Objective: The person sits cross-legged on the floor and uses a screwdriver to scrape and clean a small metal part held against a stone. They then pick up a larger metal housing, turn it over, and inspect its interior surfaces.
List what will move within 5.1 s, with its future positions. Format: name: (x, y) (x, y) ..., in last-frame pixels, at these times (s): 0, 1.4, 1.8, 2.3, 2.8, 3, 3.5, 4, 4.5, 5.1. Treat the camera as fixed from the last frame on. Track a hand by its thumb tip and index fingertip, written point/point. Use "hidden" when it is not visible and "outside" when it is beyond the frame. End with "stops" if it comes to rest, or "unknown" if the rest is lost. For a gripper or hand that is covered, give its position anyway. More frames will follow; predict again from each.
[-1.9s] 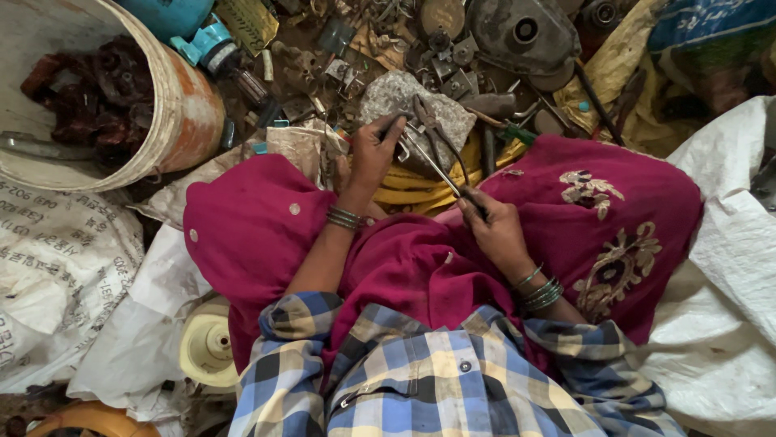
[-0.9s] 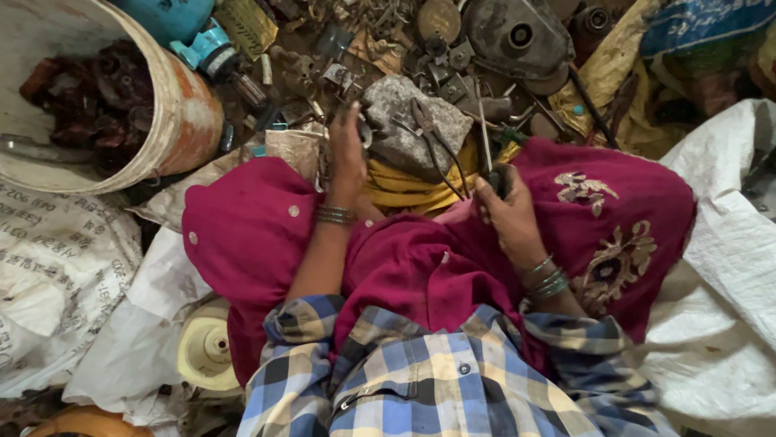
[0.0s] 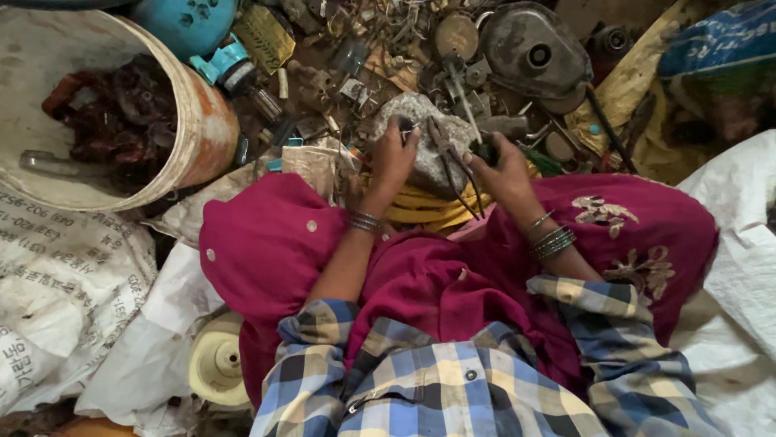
screwdriver with dark green handle: (472, 123) (465, 167) (467, 168) (462, 175) (464, 174) (458, 181) (456, 180) (494, 144) (490, 139) (501, 133)
small dark metal part: (405, 127) (399, 132) (399, 131) (397, 137) (397, 137) (398, 140) (397, 140) (410, 134) (414, 127) (459, 161)
left hand: (418, 131)/(406, 124) (401, 112)/(410, 117) (405, 116)/(405, 114) (406, 120)/(409, 121) (406, 118)/(400, 116) (407, 123)/(405, 126) (415, 127)/(412, 126) (416, 128)/(420, 126) (416, 121)/(421, 119) (466, 165)/(467, 152)
right hand: (468, 158)/(478, 144) (480, 189)/(477, 167) (483, 188)/(483, 166) (477, 198)/(481, 175) (479, 189)/(485, 181) (481, 190)/(476, 200) (468, 199)/(479, 184) (473, 176)/(488, 153) (474, 163)/(480, 154) (487, 154)/(490, 146)

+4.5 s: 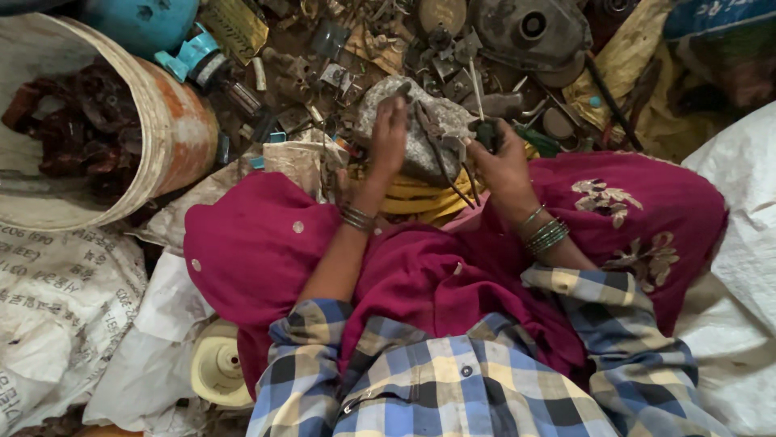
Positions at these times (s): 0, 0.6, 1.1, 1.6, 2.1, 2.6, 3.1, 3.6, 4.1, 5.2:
screwdriver with dark green handle: (481, 113) (491, 107) (475, 114) (495, 113) (483, 123) (467, 124) (448, 162) (449, 163) (450, 164) (454, 158)
small dark metal part: (399, 103) (448, 140) (435, 136) (445, 144) (444, 140) (394, 113) (380, 119) stops
left hand: (400, 97)/(406, 93) (455, 145)/(457, 128) (430, 126)/(439, 120) (430, 130)/(455, 120) (432, 129)/(444, 113) (386, 98)/(400, 99) (368, 99)/(376, 91) (355, 97)/(383, 111) (356, 97)/(378, 114) (359, 92)/(378, 118)
right hand: (465, 141)/(471, 130) (478, 132)/(481, 122) (457, 142)/(467, 121) (472, 139)/(480, 131) (466, 147)/(472, 142) (474, 155)/(470, 134) (466, 181)/(461, 156) (468, 185)/(464, 159) stops

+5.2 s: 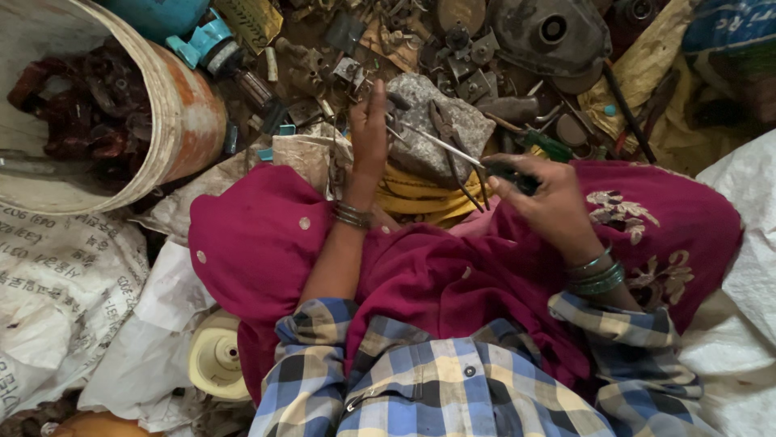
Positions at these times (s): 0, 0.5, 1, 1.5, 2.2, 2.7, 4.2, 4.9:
screwdriver with dark green handle: (473, 160) (469, 162) (471, 161) (468, 162) (469, 161) (467, 166) (463, 173) (465, 167)
small dark metal part: (393, 114) (396, 115) (396, 115) (396, 115) (396, 114) (399, 120) (403, 127) (402, 120)
left hand: (377, 88)/(394, 115) (385, 88)/(410, 108) (383, 89)/(404, 109) (381, 86)/(409, 105) (384, 88)/(407, 111) (390, 90)/(399, 119) (399, 99)/(407, 123) (394, 98)/(407, 120)
right hand: (491, 184)/(488, 160) (490, 184)/(486, 160) (491, 182)/(487, 162) (488, 183)/(484, 162) (489, 182)/(485, 162) (489, 186)/(487, 168) (480, 190)/(476, 186) (479, 189)/(487, 166)

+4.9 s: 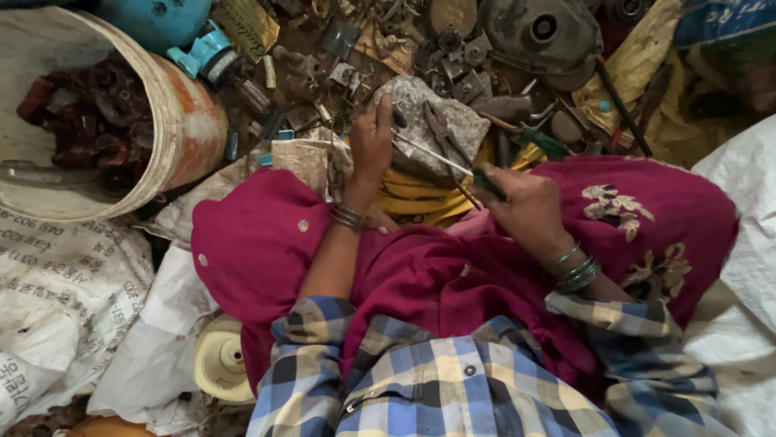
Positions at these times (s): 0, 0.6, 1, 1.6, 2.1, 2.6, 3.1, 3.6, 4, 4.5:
screwdriver with dark green handle: (458, 168) (456, 163) (456, 165) (457, 167) (458, 166) (517, 109) (500, 121) (519, 147) hidden hidden
small dark metal part: (395, 123) (391, 118) (392, 119) (396, 120) (395, 119) (396, 111) (409, 129) (394, 138) (405, 144) (405, 106)
left hand: (386, 101)/(400, 123) (375, 91)/(399, 116) (378, 92)/(403, 116) (388, 95)/(397, 123) (386, 96)/(395, 117) (408, 114)/(400, 96) (416, 142)/(418, 116) (400, 144)/(403, 120) (427, 151)/(408, 107) (412, 139)/(417, 107)
right hand: (473, 189)/(480, 166) (476, 180)/(476, 172) (475, 181)/(475, 170) (476, 186)/(478, 175) (473, 188)/(484, 164) (521, 135)/(525, 116) (508, 150)/(518, 122) (527, 164)/(537, 138) (545, 137)/(541, 106) (544, 113)/(542, 100)

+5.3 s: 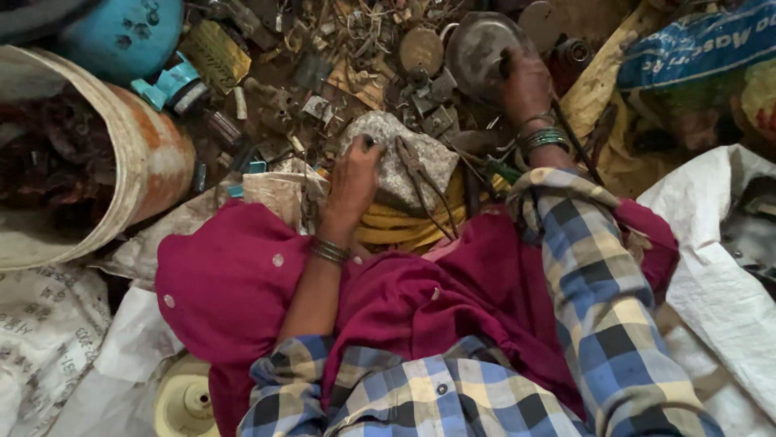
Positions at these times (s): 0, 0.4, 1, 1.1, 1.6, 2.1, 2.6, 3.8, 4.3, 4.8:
small dark metal part: (367, 143) (329, 135) (335, 145) (337, 143) hidden hidden hidden hidden hidden hidden
large oval metal housing with gear: (491, 58) (516, 48) (495, 111) (495, 111) (477, 115) (434, 143) (420, 149) (435, 150) (426, 154) (383, 158)
left hand: (370, 164)/(382, 147) (335, 146)/(328, 129) (336, 155)/(334, 146) (338, 158)/(333, 146) (354, 139)/(347, 127) (438, 196)/(417, 149) (418, 212)/(409, 170) (393, 179)/(398, 152) (395, 177)/(413, 168) (367, 170)/(368, 155)
right hand: (494, 78)/(505, 59) (538, 51)/(536, 43) (543, 132)/(515, 116) (547, 130)/(517, 114) (490, 144)/(513, 100) (469, 152)/(502, 126) (434, 195)/(471, 165) (439, 192)/(430, 160) (438, 202)/(432, 176) (445, 141)/(446, 132)

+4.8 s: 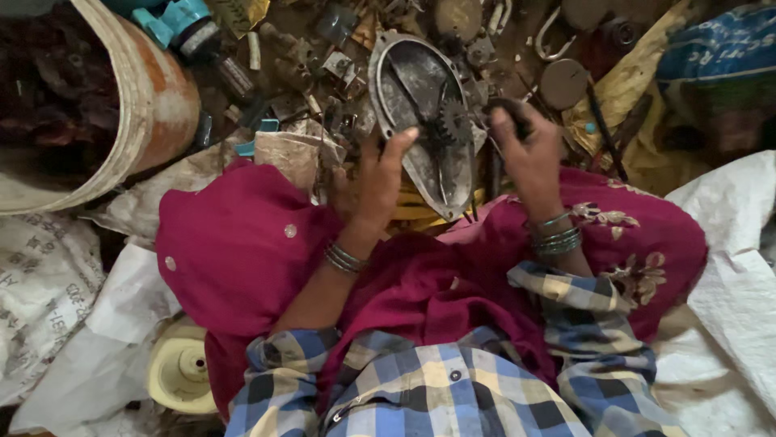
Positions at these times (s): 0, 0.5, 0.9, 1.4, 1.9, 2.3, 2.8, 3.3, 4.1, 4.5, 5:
left hand: (408, 135)/(407, 119) (419, 138)/(395, 97) (413, 139)/(394, 99) (413, 139)/(392, 102) (416, 140)/(391, 101) (409, 134)/(391, 100) (434, 146)/(381, 103) (410, 149)/(369, 112) (419, 151)/(362, 102) (430, 165)/(365, 111) (436, 178)/(365, 125)
right hand: (496, 113)/(495, 104) (432, 158)/(445, 125) (430, 165)/(449, 117) (431, 160)/(452, 124) (433, 154)/(457, 118) (435, 180)/(455, 115) (435, 153)/(437, 138) (425, 153)/(439, 146) (433, 169)/(448, 121) (441, 156)/(443, 136) (444, 155)/(442, 126)

